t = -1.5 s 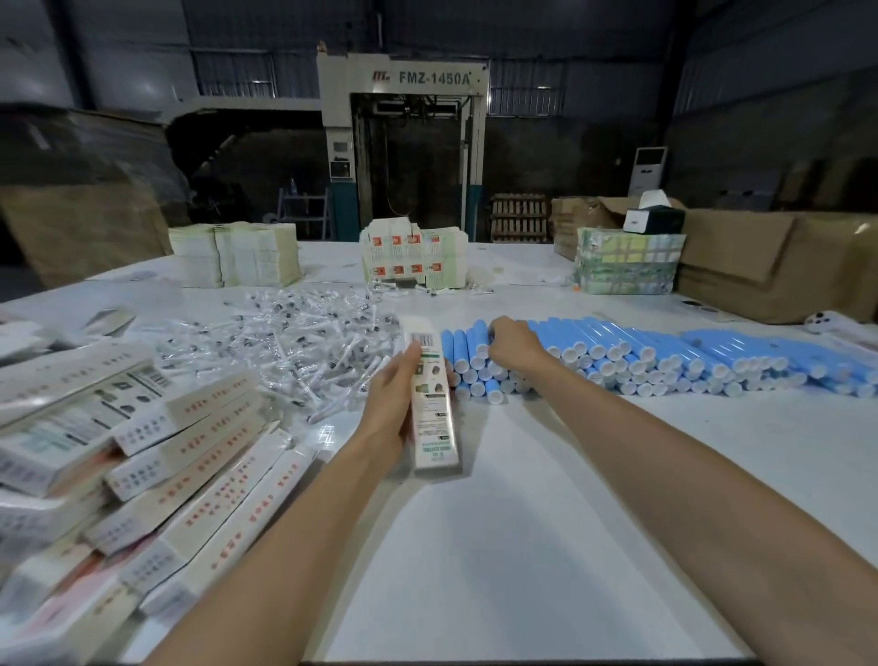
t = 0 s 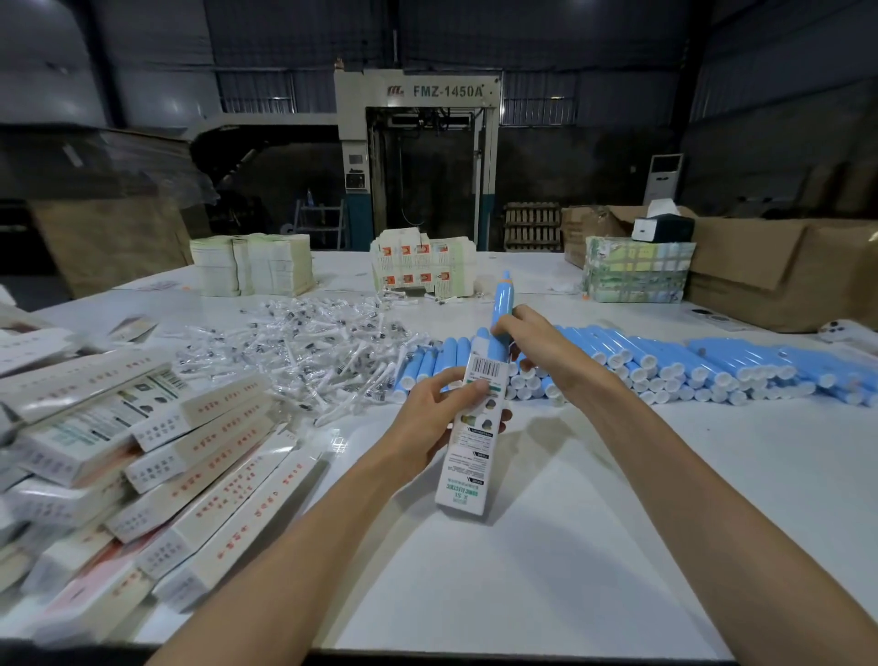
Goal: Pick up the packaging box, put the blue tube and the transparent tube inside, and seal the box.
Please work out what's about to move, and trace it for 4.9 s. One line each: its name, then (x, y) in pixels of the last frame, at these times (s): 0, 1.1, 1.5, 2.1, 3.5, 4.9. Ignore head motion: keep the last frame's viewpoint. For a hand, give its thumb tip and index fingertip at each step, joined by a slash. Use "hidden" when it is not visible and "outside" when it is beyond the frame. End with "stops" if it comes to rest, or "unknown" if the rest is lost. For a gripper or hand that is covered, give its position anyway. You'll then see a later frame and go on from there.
white printed packaging box: (473, 433) (466, 443) (464, 446) (478, 424) (482, 432) (490, 453)
transparent wrapped tube: hidden hidden (372, 333) (495, 316) hidden hidden
right hand: (494, 325)/(497, 333) (338, 410)/(318, 403) (375, 338)/(371, 330) (497, 310)/(510, 292) (493, 372)/(487, 355) (515, 343)/(507, 361)

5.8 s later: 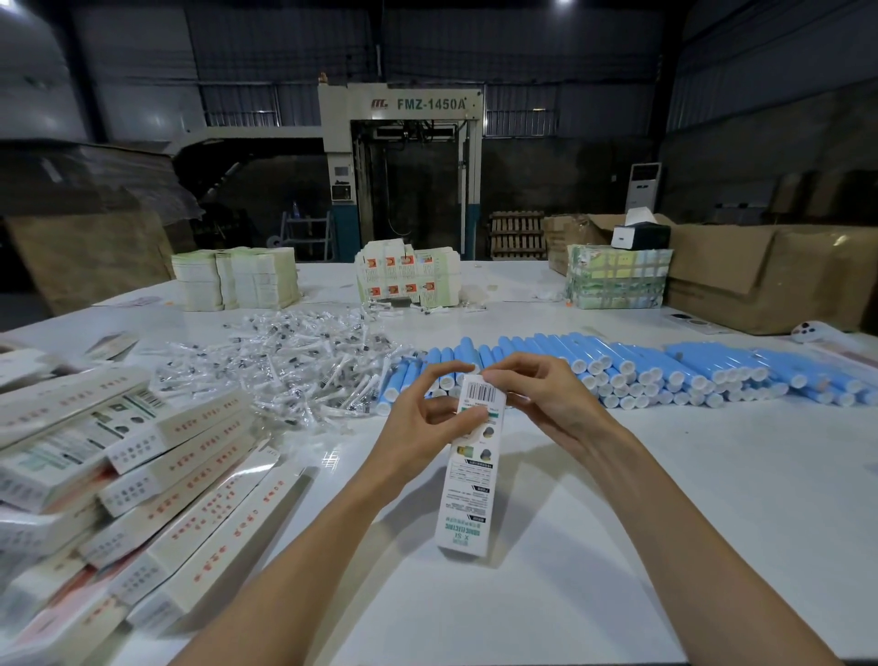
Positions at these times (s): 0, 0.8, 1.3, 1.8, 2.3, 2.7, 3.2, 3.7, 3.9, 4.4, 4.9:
white printed packaging box: (472, 464) (465, 460) (470, 436) (592, 441) outside outside outside hidden hidden hidden hidden
white printed packaging box: (219, 547) (219, 547) (219, 547) (219, 547) (219, 547) (219, 547) (219, 547) (219, 547) (219, 547) (288, 530) (443, 463)
left hand: (484, 403)/(468, 364) (467, 394)/(455, 373) (450, 382)/(436, 365) (493, 435)/(494, 401) (473, 447)/(502, 432) (477, 450)/(503, 450) (466, 432)/(475, 421) (402, 432)/(400, 422) (325, 462)/(285, 428) (309, 478)/(292, 471) (407, 392)/(396, 397)
right hand: (486, 377)/(485, 379) (475, 380)/(468, 372) (472, 375)/(443, 386) (564, 389)/(557, 387) (847, 475)/(877, 456) outside (576, 380)/(586, 404) (490, 406)/(495, 438) (477, 408)/(484, 441) (469, 409)/(479, 443) (452, 408)/(448, 431)

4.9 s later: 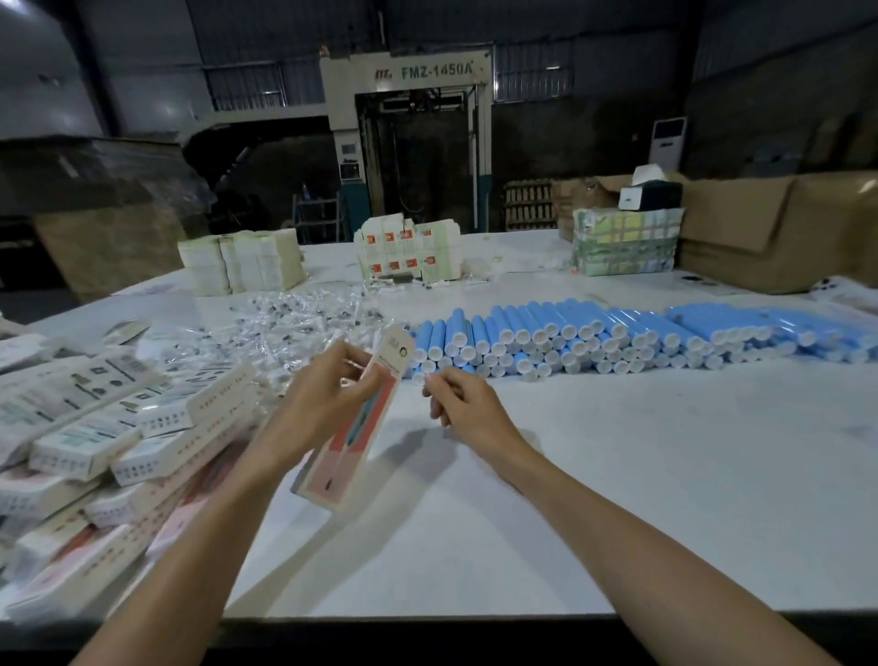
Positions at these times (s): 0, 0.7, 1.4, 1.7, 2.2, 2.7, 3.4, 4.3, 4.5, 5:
white printed packaging box: (354, 419) (389, 402) (286, 377) (317, 376) (342, 396) (336, 406) (349, 401) (356, 400) (356, 400) (344, 400)
blue tube: hidden hidden hidden (467, 297) (454, 284) hidden hidden hidden hidden hidden
transparent wrapped tube: hidden hidden hidden hidden hidden hidden hidden (455, 269) (434, 309) hidden
left hand: (381, 362)/(371, 368) (426, 366)/(448, 388) (375, 349)/(391, 360) (398, 358)/(414, 354) (423, 372)/(428, 362) (421, 374)/(427, 372) (415, 385)/(429, 388) (439, 377)/(439, 360) (435, 376)/(439, 360) (431, 371)/(409, 338)
right hand: (429, 377)/(427, 400) (431, 353)/(418, 367) (457, 326)/(464, 317) (468, 294)/(482, 277) (442, 286)/(480, 233) (421, 323)/(420, 329) (328, 381)/(317, 378) (461, 262)/(469, 247) (433, 295)/(438, 281) (450, 320)/(449, 309)

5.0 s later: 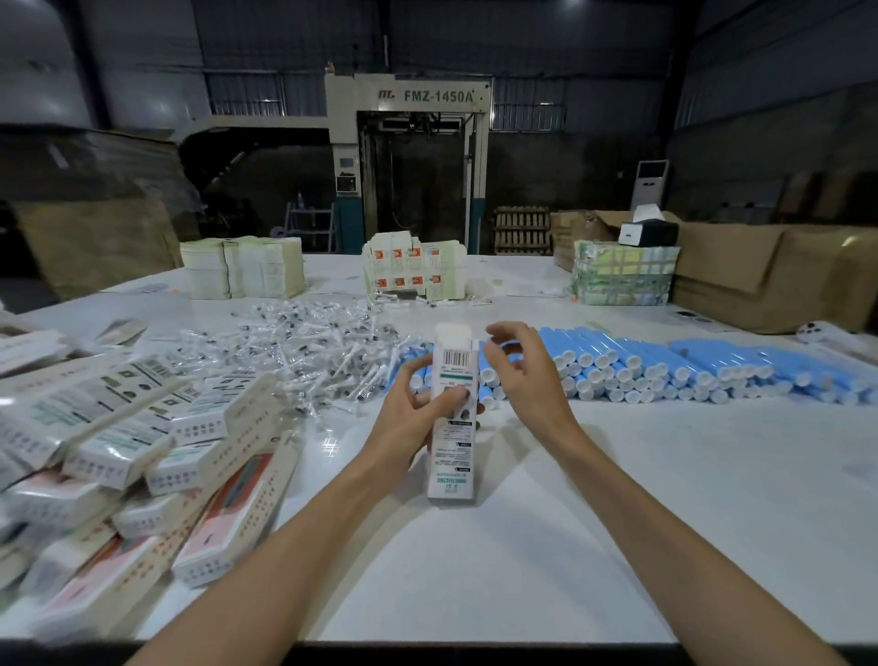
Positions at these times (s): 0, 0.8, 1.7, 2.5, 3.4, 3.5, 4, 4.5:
white printed packaging box: (454, 422) (461, 437) (468, 448) (470, 451) (466, 450) (466, 446) (482, 418) (810, 457)
left hand: (469, 391)/(442, 357) (465, 397)/(450, 356) (479, 407)/(463, 366) (484, 415)/(464, 355) (474, 406)/(454, 368) (474, 404)/(454, 365) (458, 388)/(434, 348) (474, 435)/(492, 412)
right hand: (487, 342)/(486, 332) (470, 375)/(466, 368) (491, 345)/(487, 357) (487, 373)/(487, 372) (472, 380)/(468, 372) (473, 377)/(467, 369) (475, 371)/(453, 382) (755, 429)/(774, 425)

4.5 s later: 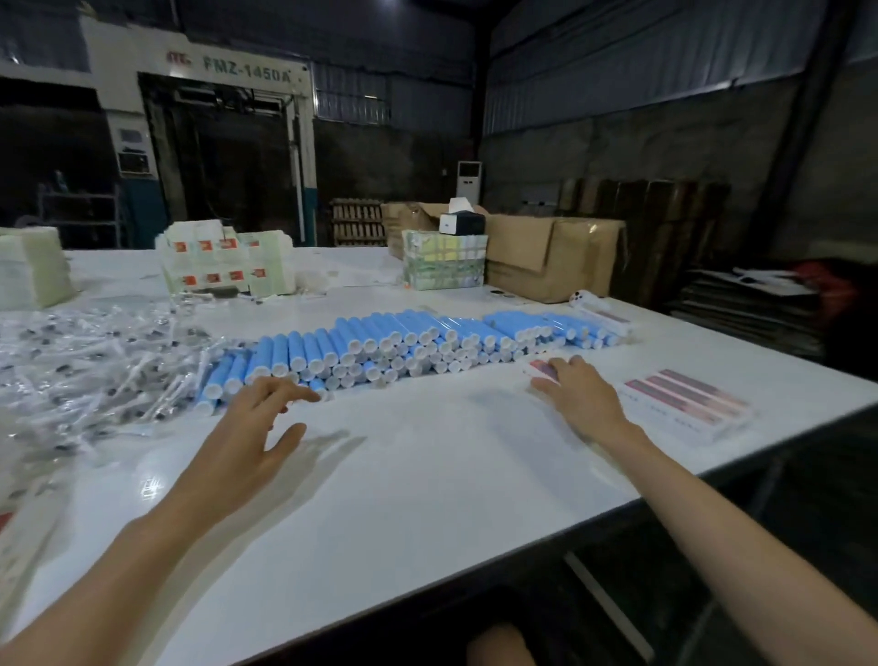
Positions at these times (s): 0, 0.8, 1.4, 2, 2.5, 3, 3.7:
white printed packaging box: (565, 389) (643, 420) (626, 414) hidden hidden hidden hidden
white printed packaging box: outside outside outside outside outside (222, 406) (222, 406)
left hand: (300, 430)/(315, 402) (298, 439)/(319, 430) (276, 435)/(281, 430) (43, 421)/(22, 390) outside (268, 379)/(238, 377) (230, 378)/(241, 375)
right hand: (536, 375)/(549, 371) (617, 395)/(627, 385) (318, 366)/(335, 395) (303, 392)/(323, 420) (299, 392)/(319, 419) (305, 386)/(320, 411) (342, 335)/(343, 326)

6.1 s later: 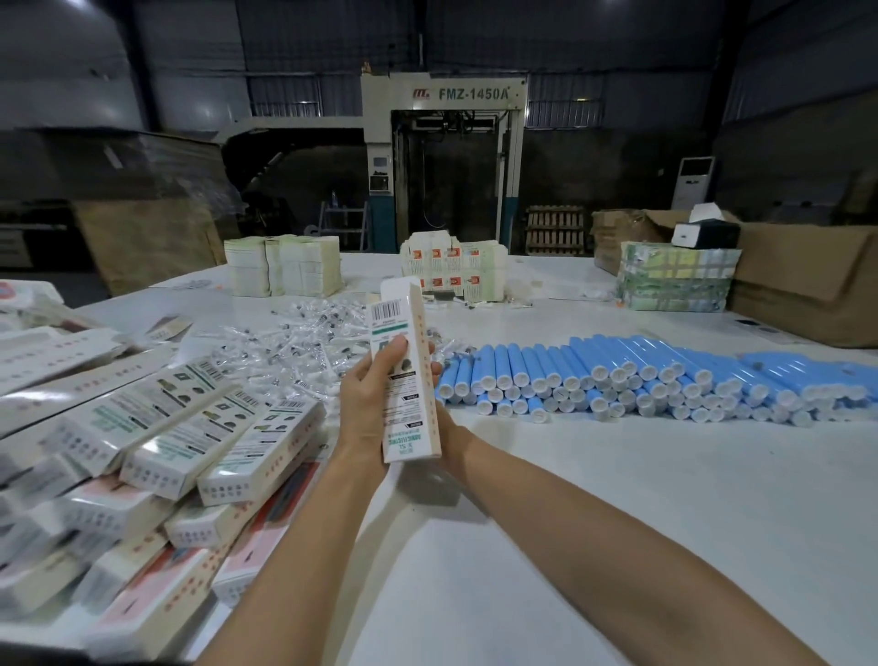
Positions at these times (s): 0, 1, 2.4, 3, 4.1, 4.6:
white printed packaging box: (406, 373) (503, 447) (523, 439) (529, 464) stops
left hand: (409, 337)/(417, 337) (521, 418)/(510, 405) (543, 402)/(525, 350) (551, 428)/(531, 375) (553, 439)/(517, 372) (554, 435)/(523, 365)
right hand: (393, 386)/(385, 388) (525, 320)/(527, 292) (537, 385)/(533, 362) (555, 365)/(544, 366) (541, 369)/(541, 371) (544, 372)/(543, 379)

